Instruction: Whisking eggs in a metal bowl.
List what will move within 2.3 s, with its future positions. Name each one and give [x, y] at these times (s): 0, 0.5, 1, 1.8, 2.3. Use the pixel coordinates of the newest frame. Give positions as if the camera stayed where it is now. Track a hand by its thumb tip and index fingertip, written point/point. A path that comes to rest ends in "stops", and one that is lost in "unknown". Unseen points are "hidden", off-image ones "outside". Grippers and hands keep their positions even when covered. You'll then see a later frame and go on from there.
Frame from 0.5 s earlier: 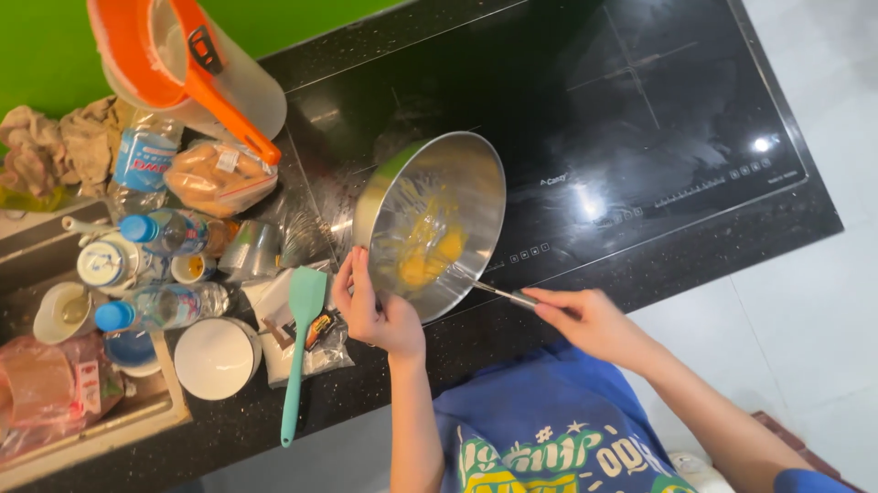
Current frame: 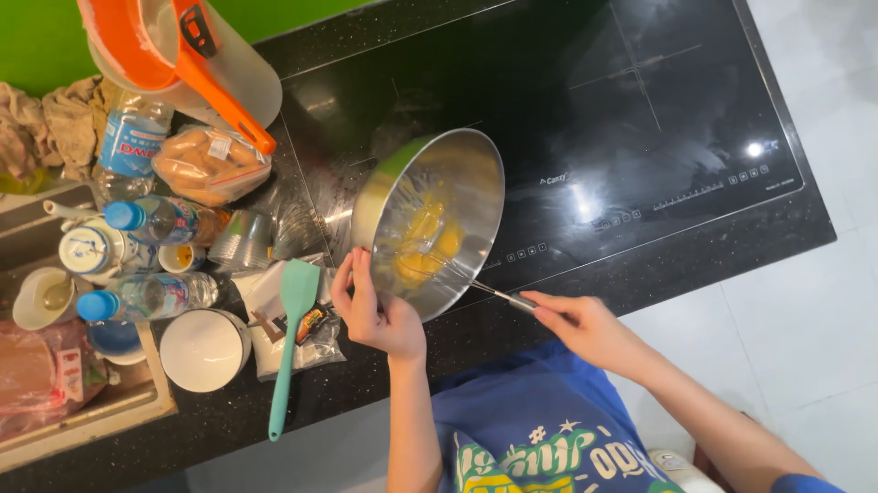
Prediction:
metal whisk: [476, 283] [480, 279] [490, 273] [496, 254] [498, 225]
left hand: [374, 291]/[360, 251] [385, 293]/[364, 264] stops
right hand: [541, 304]/[531, 279] [555, 295]/[540, 277] [553, 289]/[538, 269] [551, 288]/[536, 258] [551, 274]/[533, 243]

